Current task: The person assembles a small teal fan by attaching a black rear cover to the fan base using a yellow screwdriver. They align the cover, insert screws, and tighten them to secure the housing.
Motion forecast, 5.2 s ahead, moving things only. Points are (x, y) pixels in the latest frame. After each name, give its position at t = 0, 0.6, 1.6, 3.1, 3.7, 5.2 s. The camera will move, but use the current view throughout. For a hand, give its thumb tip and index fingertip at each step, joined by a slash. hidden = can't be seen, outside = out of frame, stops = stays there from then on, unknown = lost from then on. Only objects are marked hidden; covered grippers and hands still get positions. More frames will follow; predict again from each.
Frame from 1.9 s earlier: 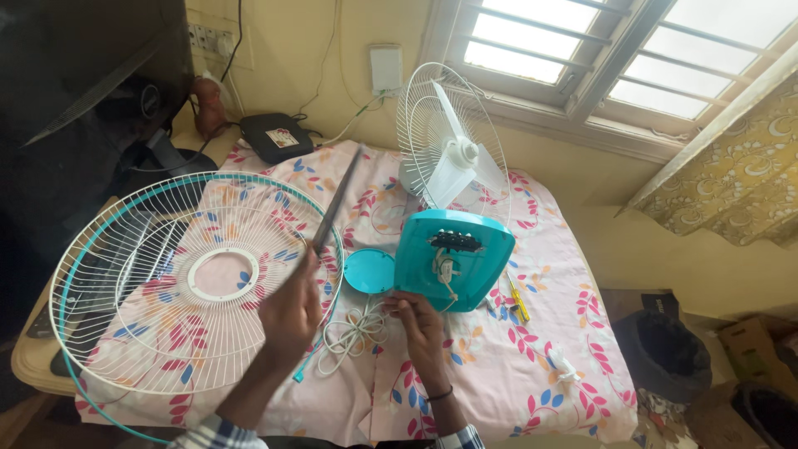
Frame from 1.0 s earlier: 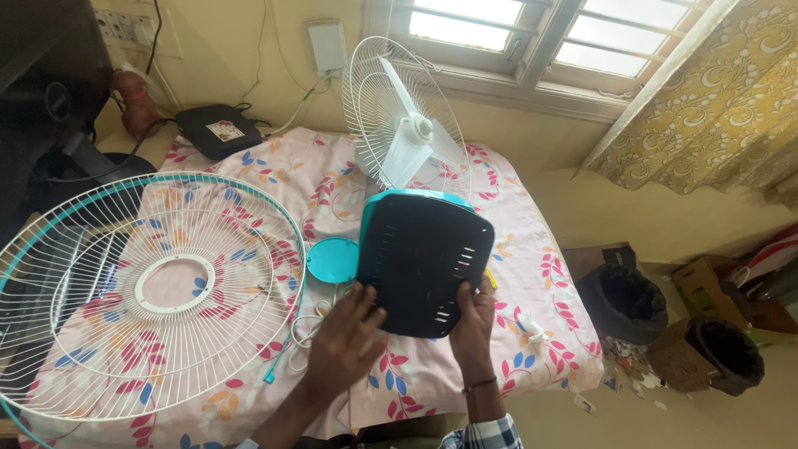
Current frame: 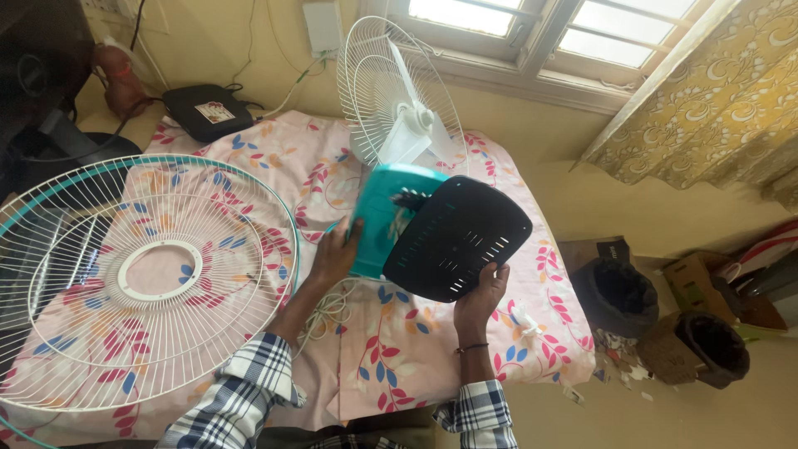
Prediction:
black vented base cover: (456, 239) (448, 237) (442, 244) (418, 235) (408, 235) (403, 236)
left hand: (362, 224)/(359, 223) (351, 230)/(359, 229) (389, 286)/(356, 230) (368, 272)/(350, 233) (358, 260)/(344, 227) (354, 259)/(339, 222)
right hand: (493, 263)/(488, 256) (480, 261)/(473, 248) (476, 266)/(473, 249) (445, 248)/(469, 240) (436, 254)/(462, 237) (436, 255)/(463, 234)

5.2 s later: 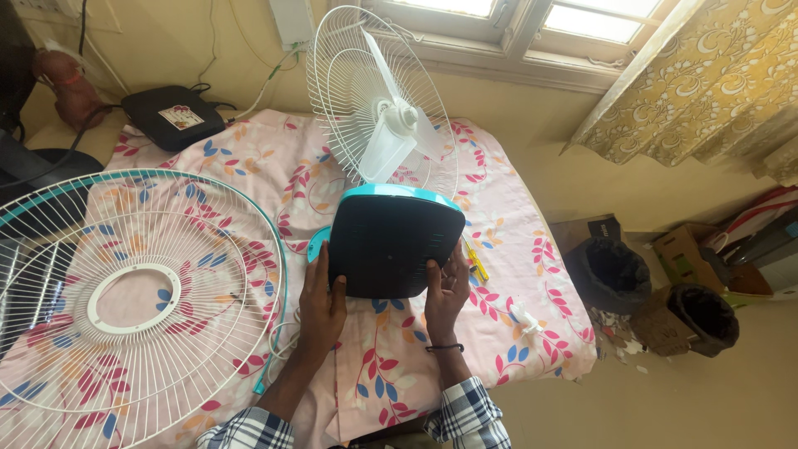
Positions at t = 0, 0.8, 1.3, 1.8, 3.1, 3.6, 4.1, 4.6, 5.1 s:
round teal cap: (317, 246) (317, 246) (317, 246) hidden (300, 229) (290, 227) stops
left hand: (342, 275)/(323, 238) (345, 273)/(323, 240) (365, 247)/(303, 194) (384, 232)/(365, 203) (326, 255)/(315, 229) (348, 236)/(328, 194) (373, 225)/(350, 207) (379, 247)/(340, 197) (378, 240)/(353, 208)
right hand: (430, 263)/(457, 239) (427, 262)/(459, 234) (425, 262)/(451, 234) (431, 254)/(456, 226) (440, 250)/(459, 225) (434, 251)/(456, 226) (425, 253)/(447, 227) stops

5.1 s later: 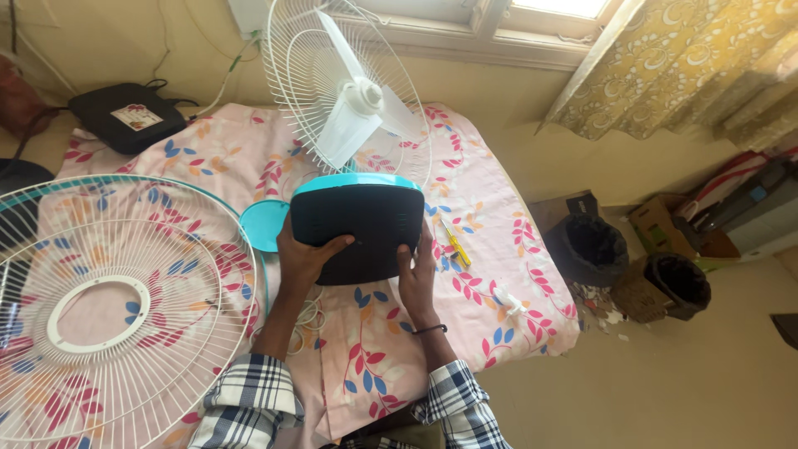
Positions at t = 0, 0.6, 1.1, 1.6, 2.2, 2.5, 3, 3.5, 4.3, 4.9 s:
right hand: (404, 243)/(419, 217) (455, 260)/(455, 246) (437, 264)/(438, 258) (423, 276)/(423, 270) (462, 260)/(464, 254) (446, 266)/(448, 260) (433, 269)/(434, 263) (424, 277)/(423, 270) (425, 279)/(424, 269) (427, 277)/(431, 255)

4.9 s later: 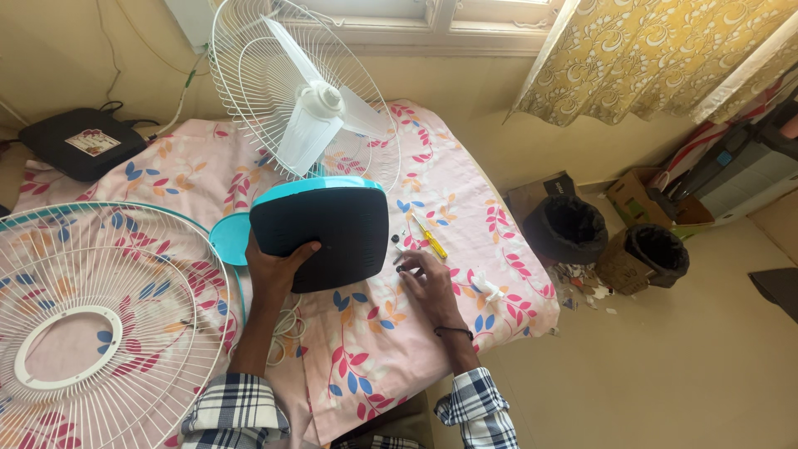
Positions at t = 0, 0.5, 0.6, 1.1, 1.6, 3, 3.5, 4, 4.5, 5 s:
black vented base cover: (322, 237) (322, 238) (321, 238) (329, 238) (345, 212) (364, 223) (369, 225) (369, 223) (366, 222) (357, 226)
screw with black rubber foot: (400, 268) (404, 266) (405, 265) (399, 249) (299, 222) (288, 217) (287, 213) (288, 213) hidden hidden
left hand: (319, 241)/(288, 211) (318, 242)/(285, 211) (317, 242)/(285, 211) (317, 241)/(284, 214) (319, 241)/(287, 219) (323, 239)/(288, 222) (315, 236)/(288, 220) (322, 240)/(287, 222) (317, 240)/(266, 195) (281, 225)/(266, 181)
right hand: (402, 275)/(404, 253) (406, 270)/(407, 263) (408, 268)/(410, 263) (411, 253)/(406, 252) (303, 228)/(306, 222) (289, 226)/(285, 217) (286, 221)/(287, 216) (288, 218)/(291, 212) (290, 219)/(284, 205) (294, 221)/(279, 202)

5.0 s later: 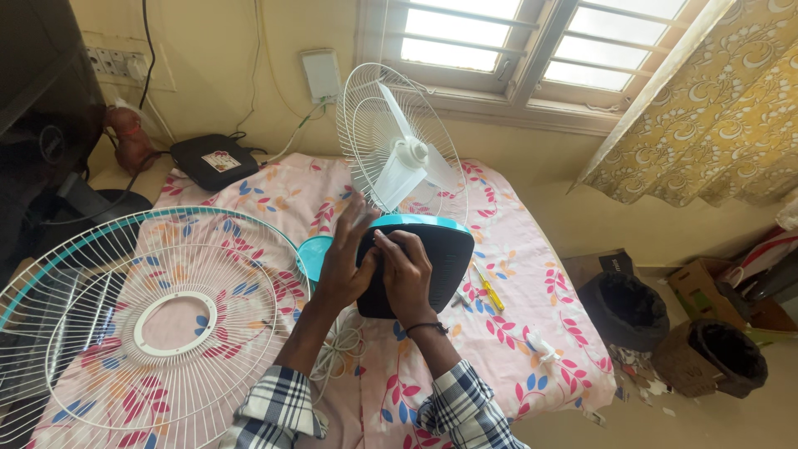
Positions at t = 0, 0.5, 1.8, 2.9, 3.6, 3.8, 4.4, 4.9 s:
black vented base cover: (436, 261) (409, 271) (413, 270) stops
yellow screwdriver: (490, 289) (490, 289) (391, 279) (384, 272) (381, 268) (379, 267) (386, 272) (380, 268)
right hand: (384, 248)/(377, 230) (434, 271)/(429, 258) (397, 296)/(400, 274) (386, 276)/(392, 256) (382, 283)/(389, 266) (381, 281)/(386, 267) (389, 284)/(395, 276) (382, 281)/(387, 267)

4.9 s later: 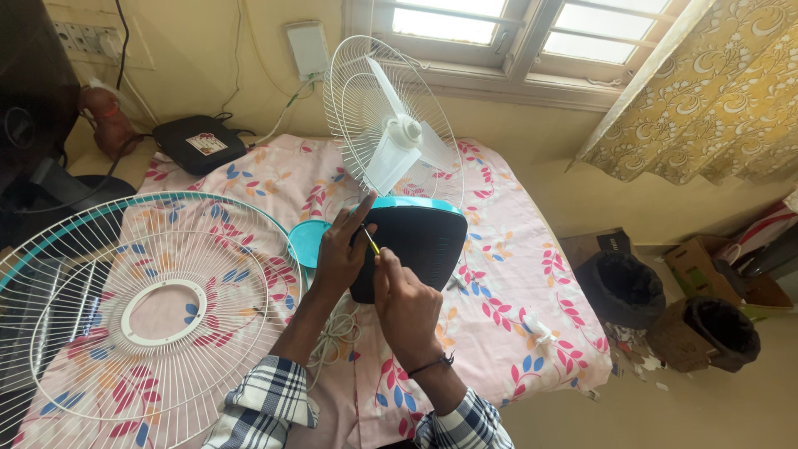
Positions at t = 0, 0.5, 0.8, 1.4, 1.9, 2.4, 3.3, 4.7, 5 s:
right hand: (377, 263)/(383, 249) (382, 259)/(392, 253) (372, 268)/(376, 247) (378, 262)/(384, 252) (382, 258)/(375, 249) (394, 255)/(380, 253) (375, 259)/(375, 242) (384, 265)/(376, 239) (385, 246)/(377, 238)

